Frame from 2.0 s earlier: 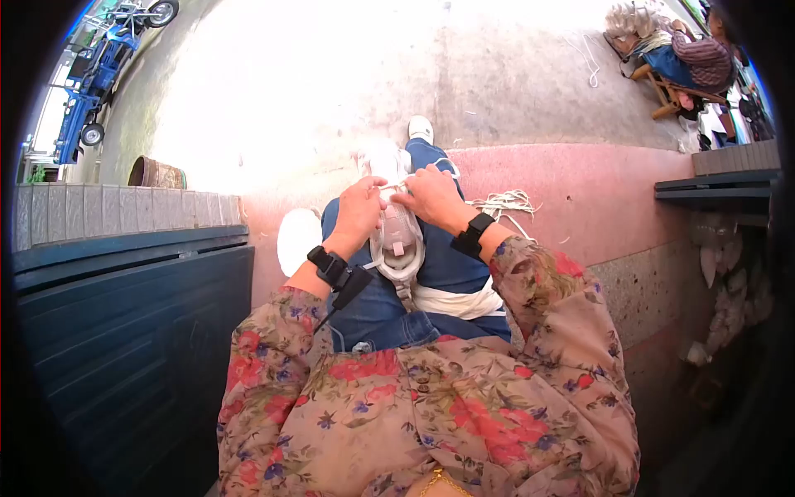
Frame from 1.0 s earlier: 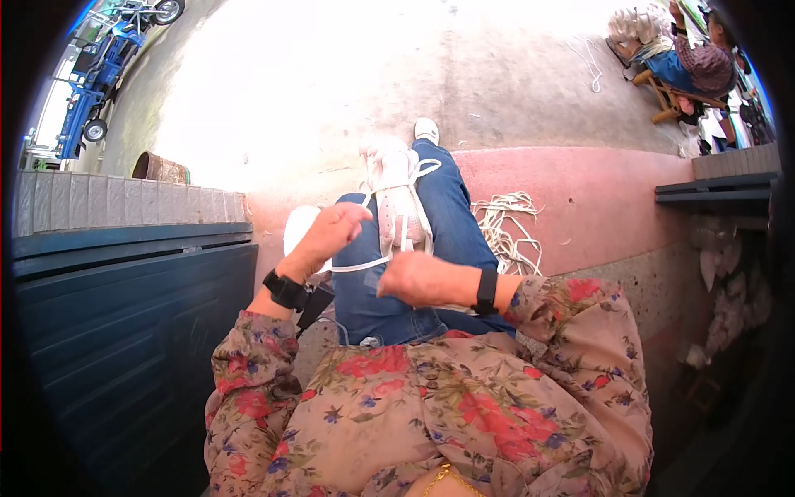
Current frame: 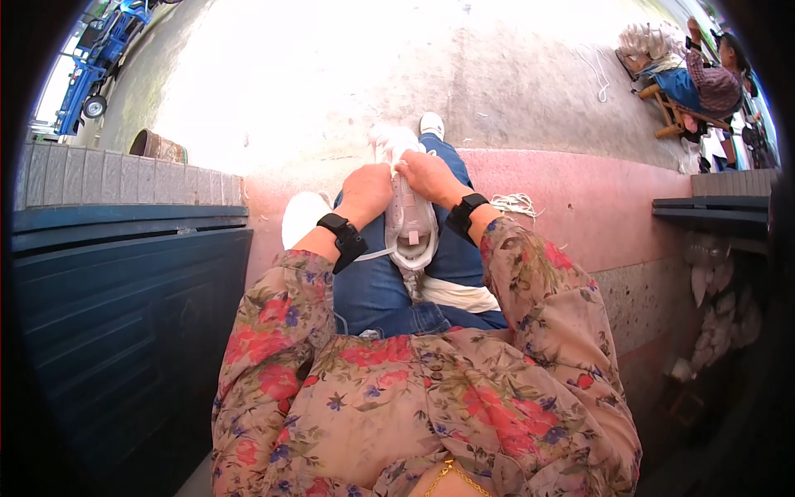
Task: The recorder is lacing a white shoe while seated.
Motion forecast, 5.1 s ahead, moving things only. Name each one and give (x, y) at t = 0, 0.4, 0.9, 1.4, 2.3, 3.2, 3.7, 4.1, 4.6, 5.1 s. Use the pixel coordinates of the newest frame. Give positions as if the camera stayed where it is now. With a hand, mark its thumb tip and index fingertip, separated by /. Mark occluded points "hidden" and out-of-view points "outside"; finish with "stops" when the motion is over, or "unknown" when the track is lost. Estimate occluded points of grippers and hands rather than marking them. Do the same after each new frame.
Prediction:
white sneaker: (407, 201) (407, 198) (403, 186) (402, 194) (411, 201) (410, 197) (408, 202) (409, 210) stops
flat white shoelace: (396, 171) (412, 170) (400, 178) (397, 178) (410, 180) (425, 183) (546, 116) (563, 114) (556, 131) (557, 146)
left hand: (386, 177)/(382, 181) (389, 179)/(387, 182) (386, 192)/(384, 188) (390, 194)/(392, 188) (404, 197)/(403, 169) (401, 177)/(395, 170) (403, 159)/(405, 151) (426, 171)/(427, 166) (421, 172)/(419, 162) (424, 166)/(433, 150)
right hand: (399, 167)/(408, 165) (429, 142)/(424, 164) (404, 186)/(407, 190) (402, 195)/(405, 194) (423, 186)/(408, 185) (473, 151)/(453, 164) unknown

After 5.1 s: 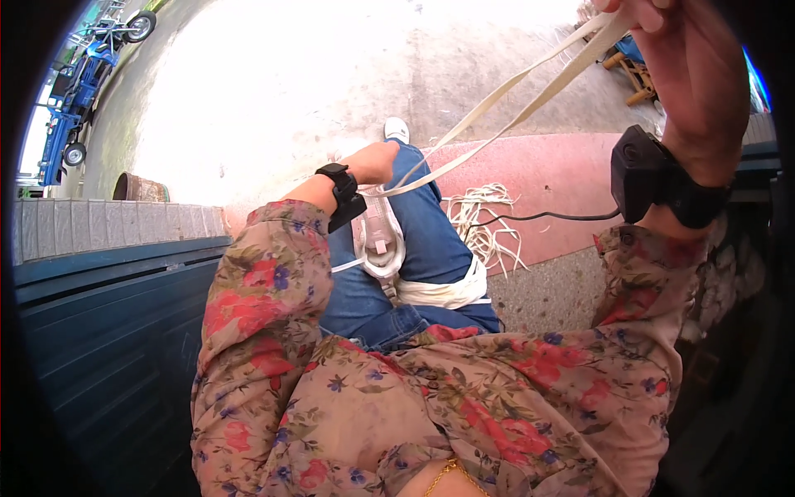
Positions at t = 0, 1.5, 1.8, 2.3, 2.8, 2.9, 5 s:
flat white shoelace: (497, 130) (386, 192) (373, 229) (420, 188) (401, 101) (397, 105) (414, 103)
left hand: (385, 172)/(393, 155) (357, 182)/(353, 188) (362, 179)/(358, 182) (372, 175)/(365, 165) (353, 186)/(350, 196) (348, 191)/(346, 201) (373, 163)/(375, 154)

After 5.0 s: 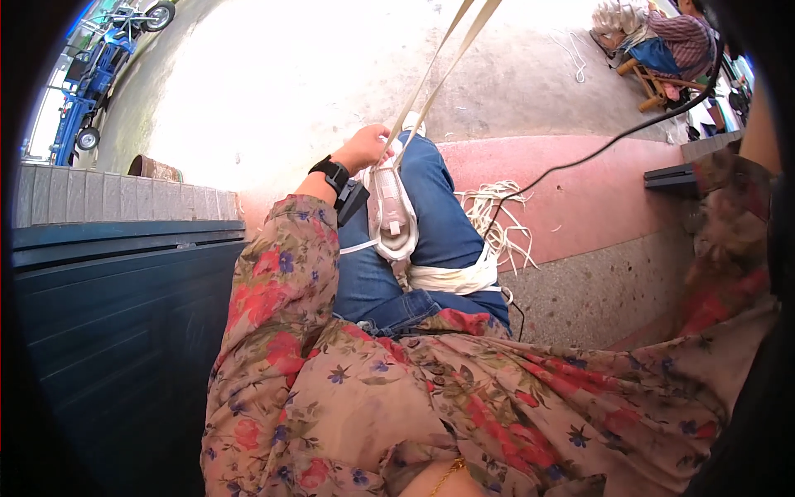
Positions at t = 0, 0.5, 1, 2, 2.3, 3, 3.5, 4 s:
flat white shoelace: (432, 93) (413, 118) (377, 166) (380, 178) stops
left hand: (390, 149)/(393, 141) (405, 172)/(404, 131) (106, 223)/(105, 235) (357, 195)/(359, 193) (355, 189)/(355, 192) (359, 185)/(355, 188) (365, 186)/(363, 187) (366, 201)/(360, 195)

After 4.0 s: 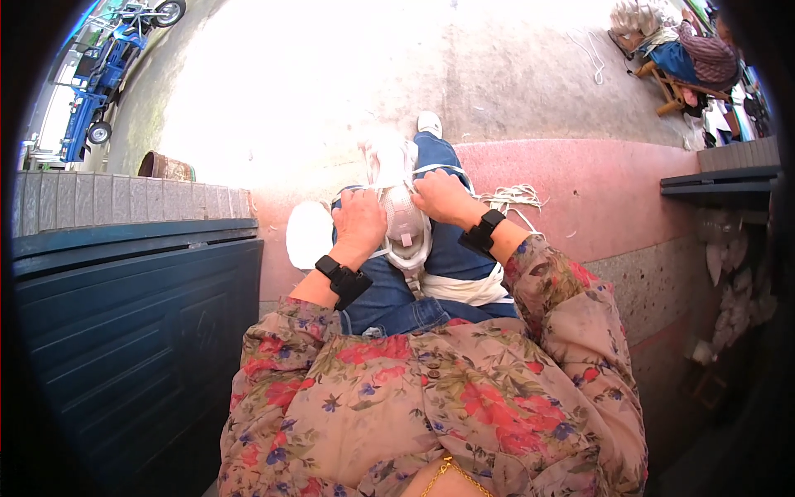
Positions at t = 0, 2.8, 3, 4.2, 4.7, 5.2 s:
white sneaker: (399, 203) (393, 183) (396, 181) (400, 201) stops
flat white shoelace: (395, 184) (392, 183) (391, 182) (446, 140) (399, 187) (395, 189)
left hand: (379, 209)/(373, 201) (381, 182)/(379, 178) (381, 181)/(377, 182) (294, 128)/(306, 137) (299, 176)/(304, 180) (373, 207)/(376, 209)
right hand: (416, 199)/(425, 194) (394, 199)/(386, 200) (393, 199)/(391, 199) unknown

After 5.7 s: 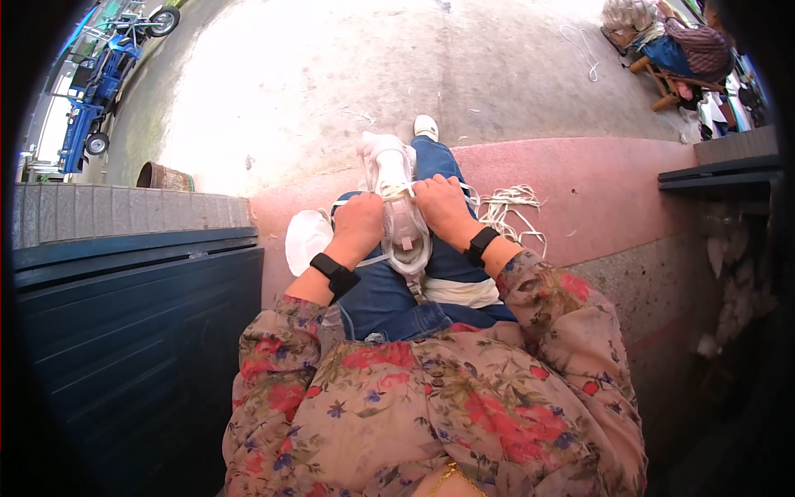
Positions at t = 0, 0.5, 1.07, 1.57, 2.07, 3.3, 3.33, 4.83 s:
flat white shoelace: (396, 191) (403, 188) (403, 193) (415, 181) (527, 165) (411, 210) (412, 211) (405, 197)
left hand: (378, 210)/(375, 209) (386, 212)/(382, 210) (384, 205)/(381, 196) (416, 172)/(412, 151) (405, 187)/(402, 175) (383, 183)/(383, 179) (395, 186)/(395, 182) (396, 212)/(396, 210)

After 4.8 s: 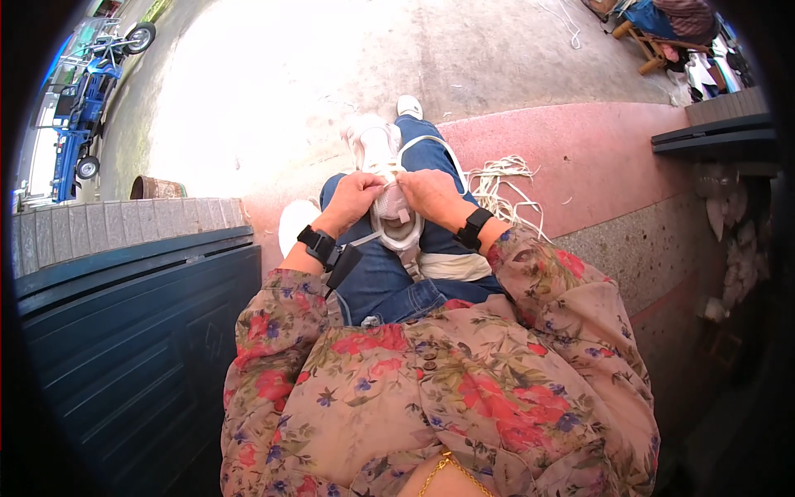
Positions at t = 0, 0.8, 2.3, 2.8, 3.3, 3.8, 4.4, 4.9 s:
flat white shoelace: (391, 174) (401, 155) (385, 170) (379, 174) (362, 185) (380, 184) (389, 179) (419, 177)
left hand: (383, 190)/(383, 188) (394, 170)/(387, 171) (383, 188)/(381, 177) (378, 195)/(373, 187) (241, 189)/(250, 185) (336, 178)/(337, 181) (351, 166)/(355, 159) (320, 161)/(323, 166)
right hand: (403, 185)/(406, 187) (410, 143)/(418, 151) (394, 177)/(392, 173) (388, 180)/(386, 169) (396, 146)/(390, 146) (429, 137)/(425, 128) (558, 122)/(566, 108) (651, 145)/(657, 142)

